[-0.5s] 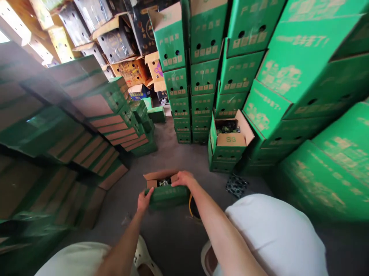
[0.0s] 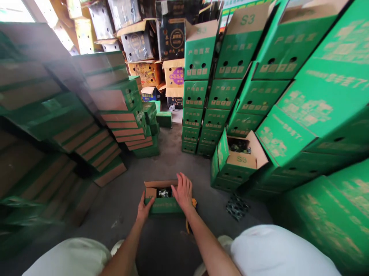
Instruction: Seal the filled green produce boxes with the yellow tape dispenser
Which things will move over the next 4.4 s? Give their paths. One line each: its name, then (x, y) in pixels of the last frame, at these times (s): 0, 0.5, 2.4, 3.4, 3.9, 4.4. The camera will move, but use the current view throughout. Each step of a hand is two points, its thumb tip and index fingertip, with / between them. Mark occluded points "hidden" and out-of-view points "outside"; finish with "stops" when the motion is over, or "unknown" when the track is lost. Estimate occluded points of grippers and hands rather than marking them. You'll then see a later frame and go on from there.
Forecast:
right hand: (173, 184)/(176, 175) (168, 188)/(164, 183) unknown

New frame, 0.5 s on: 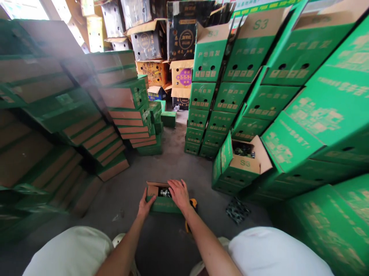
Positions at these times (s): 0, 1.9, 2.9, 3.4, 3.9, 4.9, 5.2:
yellow tape dispenser: (191, 212) (191, 212) (191, 214) hidden hidden (152, 189) (153, 190)

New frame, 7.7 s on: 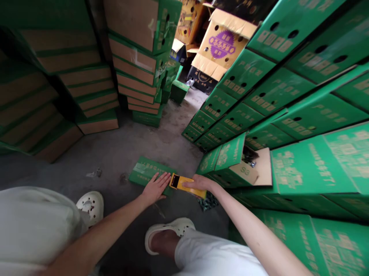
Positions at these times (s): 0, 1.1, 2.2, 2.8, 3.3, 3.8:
green cardboard produce box: (151, 175) (158, 178) (148, 180) (148, 180) (142, 175) (141, 174)
yellow tape dispenser: (188, 186) hidden (171, 179) (184, 191) (168, 185) (166, 185)
left hand: (167, 198)/(172, 178) (155, 171)/(150, 160) (146, 163)/(145, 165) (136, 166)/(138, 167) (137, 156)/(135, 157) (140, 159)/(130, 151)

